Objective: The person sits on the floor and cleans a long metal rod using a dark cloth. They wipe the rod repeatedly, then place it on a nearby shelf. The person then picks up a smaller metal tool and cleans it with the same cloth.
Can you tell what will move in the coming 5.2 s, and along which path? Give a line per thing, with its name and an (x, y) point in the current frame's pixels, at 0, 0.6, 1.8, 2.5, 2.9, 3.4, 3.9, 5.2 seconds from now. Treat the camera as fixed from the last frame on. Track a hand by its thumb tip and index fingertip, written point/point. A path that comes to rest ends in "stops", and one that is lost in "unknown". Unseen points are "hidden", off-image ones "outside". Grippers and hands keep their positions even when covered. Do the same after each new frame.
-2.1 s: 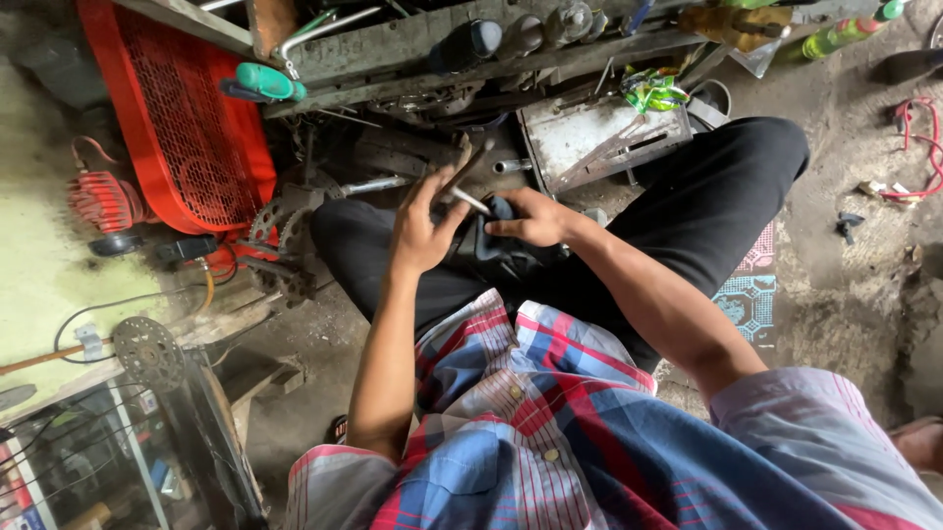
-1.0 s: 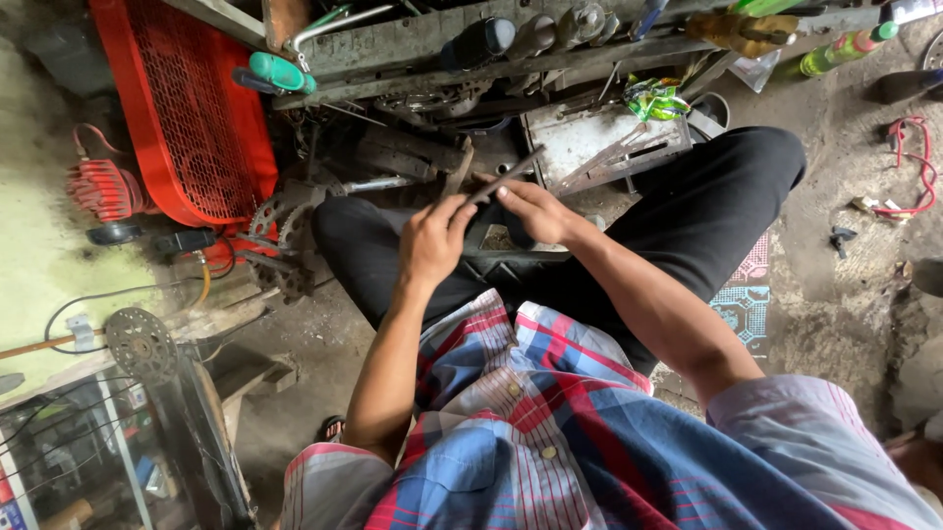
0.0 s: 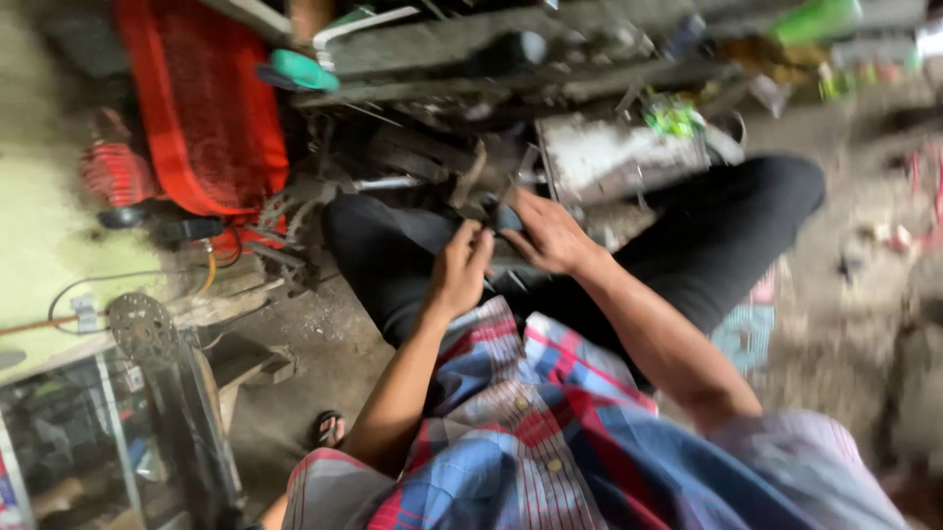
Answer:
metal T-handle socket wrench: (501, 209) (498, 240) (515, 269) (507, 209) (493, 207) (476, 217) (501, 209) (507, 221)
dark cloth: (507, 219) hidden (538, 239) (515, 223) (528, 222) (540, 236) (510, 224) (522, 227)
left hand: (489, 236)/(494, 236) (488, 282)/(497, 272) (480, 204)/(473, 175) (496, 230)/(502, 252) (474, 231)/(491, 257) (445, 234)/(457, 264) (485, 242)/(508, 249) (499, 252)/(501, 271)
right hand: (506, 236)/(502, 203) (528, 250)/(513, 237) (541, 251)/(532, 239) (508, 232)/(505, 209) (531, 235)/(537, 221) (539, 238)/(558, 228) (509, 238)/(507, 221) (515, 240)/(518, 225)

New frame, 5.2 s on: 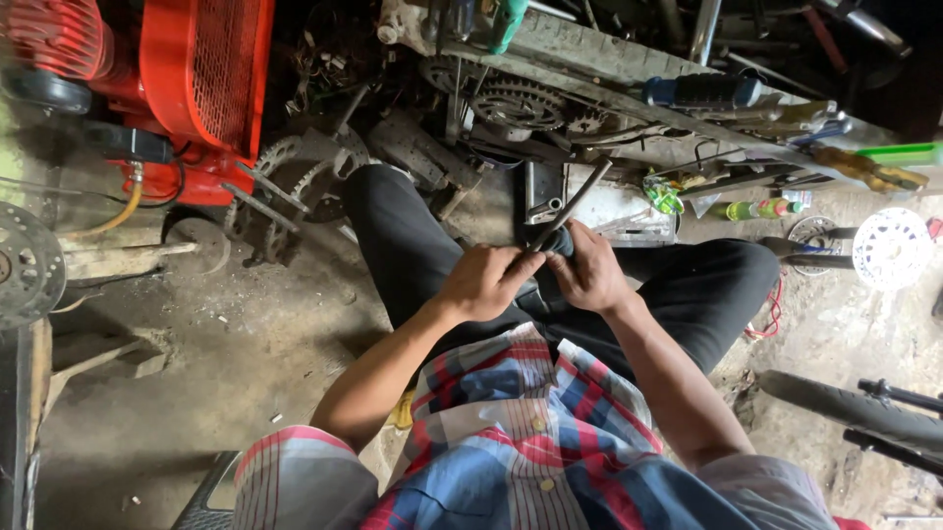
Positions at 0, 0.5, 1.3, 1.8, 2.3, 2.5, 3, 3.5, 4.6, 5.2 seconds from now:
metal T-handle socket wrench: (548, 233) (510, 210) (471, 196) (452, 171) (473, 156) (529, 176) (572, 202) (598, 212) (591, 208) (584, 216)
dark cloth: (558, 243) (563, 252) (555, 242) (576, 258) (597, 236) (659, 212) (603, 230) (628, 236) (621, 234) (620, 246)
left hand: (540, 261)/(521, 281) (468, 214)/(484, 264) (475, 214)/(494, 232) (445, 167)/(472, 198) (465, 158)/(479, 190) (539, 197)/(539, 185) (572, 243)/(586, 233) (520, 301)/(525, 294) (560, 285)/(547, 267) (559, 250)/(541, 213)
right hand: (547, 253)/(554, 240) (556, 263)/(566, 251) (582, 223)/(565, 238) (595, 216)/(568, 223) (641, 220)/(619, 227) (714, 224)/(677, 209) (598, 227)/(628, 224) (624, 227)/(643, 231) (618, 222)/(630, 228) (619, 231)/(632, 239)

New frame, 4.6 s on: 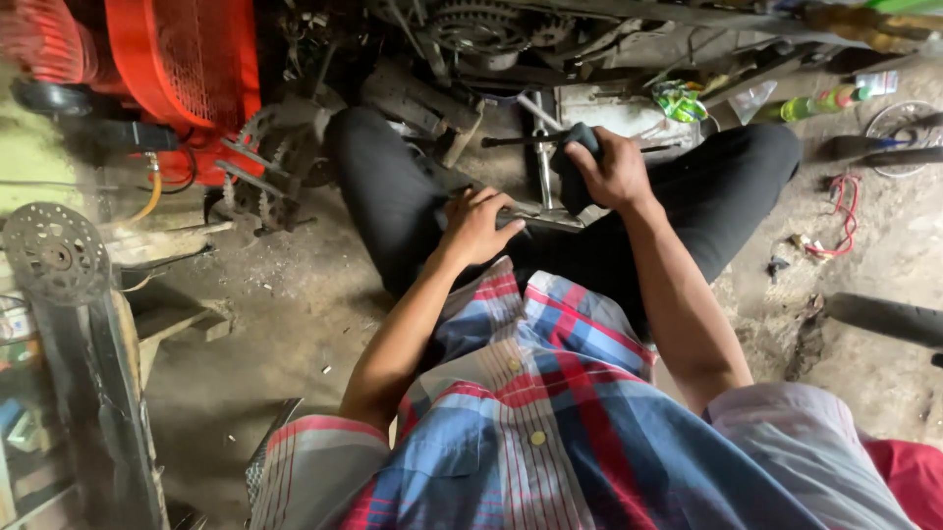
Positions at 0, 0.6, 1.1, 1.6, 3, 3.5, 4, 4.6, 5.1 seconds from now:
metal T-handle socket wrench: (539, 138) (534, 148) (535, 159) (602, 109) (572, 86) (560, 123) (538, 132) (527, 157) (531, 141)
dark cloth: (576, 162) (574, 175) (588, 183) (649, 172) (624, 158) (599, 210) (634, 193) (554, 160) (551, 187)
left hand: (521, 225)/(509, 209) (517, 189)/(492, 153) (515, 158)/(516, 163) (551, 133)/(555, 125) (537, 118)/(538, 99) (535, 149)/(534, 140) (512, 135)/(494, 144) (529, 168)/(508, 158) (521, 152)/(502, 147)
right hand: (568, 148)/(587, 154) (568, 159)/(589, 165) (589, 159)/(589, 164) (665, 103)/(636, 114) (615, 133)/(620, 139) (660, 184)/(628, 186) (670, 149)/(639, 168) (557, 118)/(554, 122) (554, 158)/(551, 171)

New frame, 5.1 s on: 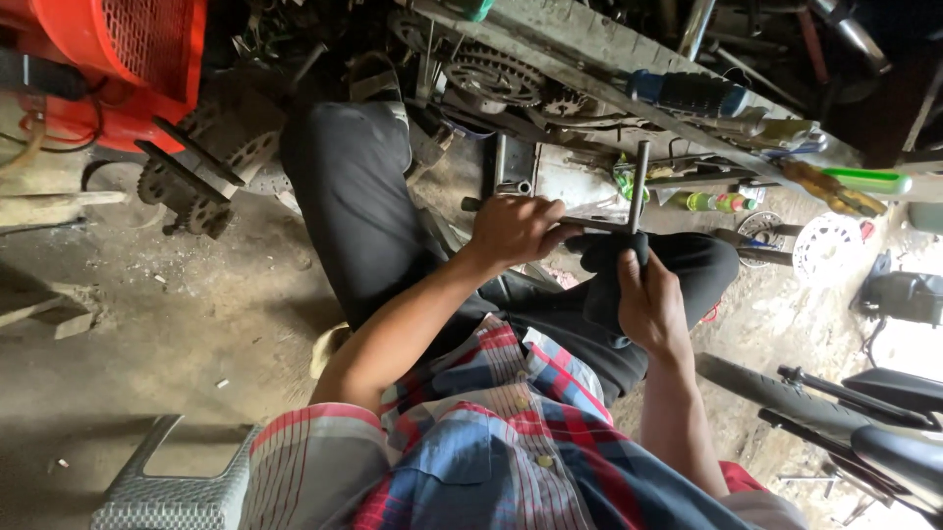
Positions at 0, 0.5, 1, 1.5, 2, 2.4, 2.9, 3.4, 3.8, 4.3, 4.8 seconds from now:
metal T-handle socket wrench: (592, 225) (591, 245) (609, 278) (614, 253) (619, 282) (619, 273) (612, 274) (594, 224) (593, 223) (543, 192) (526, 194)
dark cloth: (609, 277) (629, 248) (660, 266) (643, 278) (679, 249) (689, 245) (691, 271) (667, 258) (635, 262) (560, 222) (536, 218)
left hand: (580, 234)/(550, 218) (594, 258)/(574, 242) (616, 290)/(585, 268) (610, 261)/(583, 249) (608, 285)/(582, 279) (593, 270)/(566, 274) (587, 264)/(566, 275) (563, 229)/(540, 251) (574, 224)/(553, 236) (648, 260)/(645, 243) (695, 295)/(699, 293)
right hand: (623, 253)/(606, 259) (665, 220)/(641, 214) (707, 234)/(690, 257) (662, 264)/(658, 279) (738, 207)/(713, 219) (720, 229)/(708, 227) (717, 236)/(702, 234) (690, 243)/(677, 244) (639, 250)/(631, 251) (554, 236)/(559, 229) (533, 231)/(540, 219)

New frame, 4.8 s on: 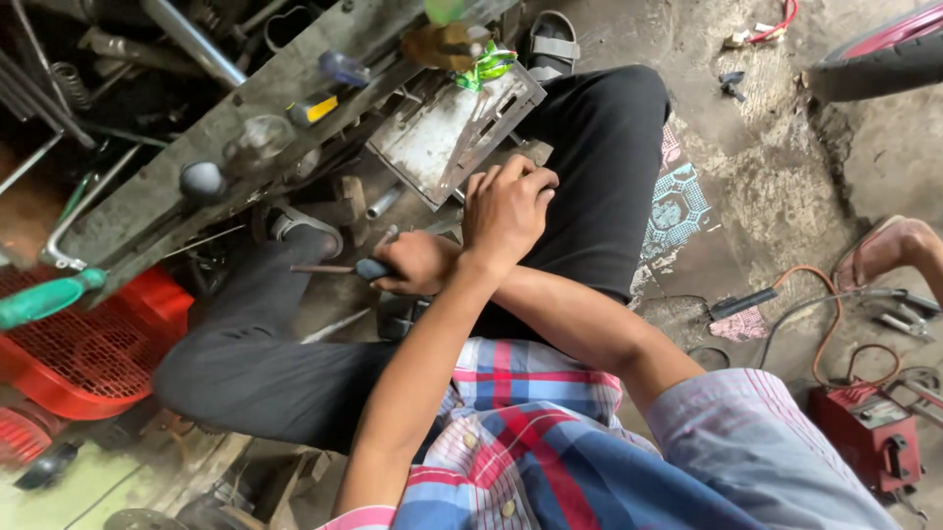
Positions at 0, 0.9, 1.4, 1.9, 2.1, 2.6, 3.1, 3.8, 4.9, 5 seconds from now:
metal T-handle socket wrench: (342, 269) (338, 280) (335, 285) (339, 292) (338, 287) (338, 267) (360, 250) (410, 263) (411, 238) (421, 231)
dark cloth: (374, 269) (370, 279) (370, 284) hidden hidden hidden (414, 249) (464, 276) (472, 240) (491, 230)
left hand: (549, 193)/(553, 184) (557, 185)/(561, 177) (511, 164)/(496, 155) (436, 153)/(421, 157) (405, 178)/(404, 150) (402, 222)/(403, 194) (318, 275)/(299, 258) (426, 278)/(401, 238) (391, 260)/(398, 253) (401, 258)/(403, 248)
right hand: (377, 285)/(384, 260) (373, 297)/(376, 272) (377, 300)/(382, 276) (398, 294)/(389, 282) (392, 293)/(375, 275) (417, 278)/(388, 260) (417, 269)/(390, 219) (467, 306)/(429, 248) (470, 250)/(456, 214) (488, 226)/(491, 229)

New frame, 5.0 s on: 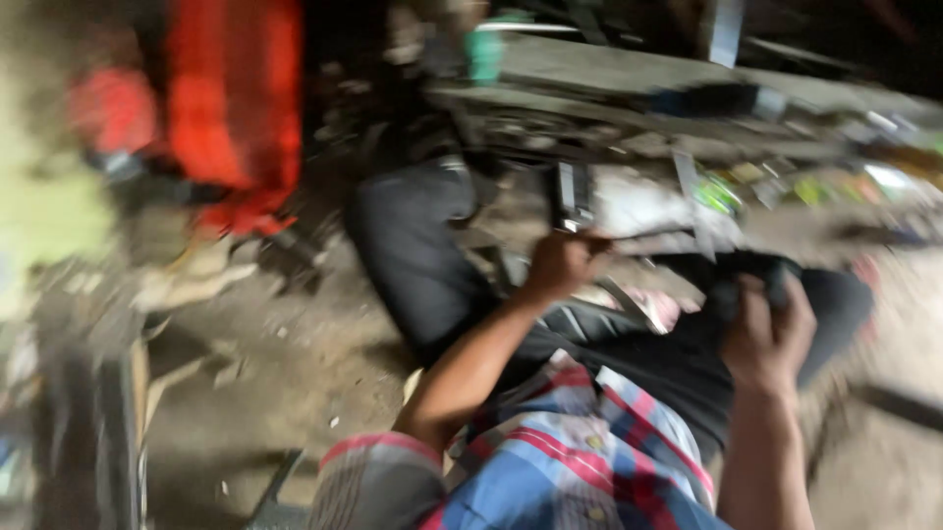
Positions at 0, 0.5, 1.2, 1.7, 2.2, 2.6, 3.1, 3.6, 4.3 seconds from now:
metal T-handle socket wrench: (663, 244) (673, 268) (670, 270) (656, 262) (650, 255) (653, 256) (648, 235) (657, 238) (647, 233)
dark cloth: (744, 287) (724, 322) (729, 317) (697, 297) (699, 274) (714, 307) (697, 245) (711, 263) (698, 276)
left hand: (615, 249)/(610, 244) (635, 282)/(625, 271) (636, 270)/(618, 258) (628, 266)/(608, 252) (628, 262)/(609, 262) (624, 261)/(616, 257) (620, 249)/(606, 257) (620, 248)/(600, 252) (612, 245)/(598, 242)
right hand: (749, 282)/(741, 286) (757, 279)/(719, 270) (765, 283)/(731, 299) (708, 274)/(703, 292) (699, 264)/(703, 266) (735, 263)/(716, 290) (683, 243)/(701, 247) (696, 258)/(713, 264) (714, 248)/(702, 268)

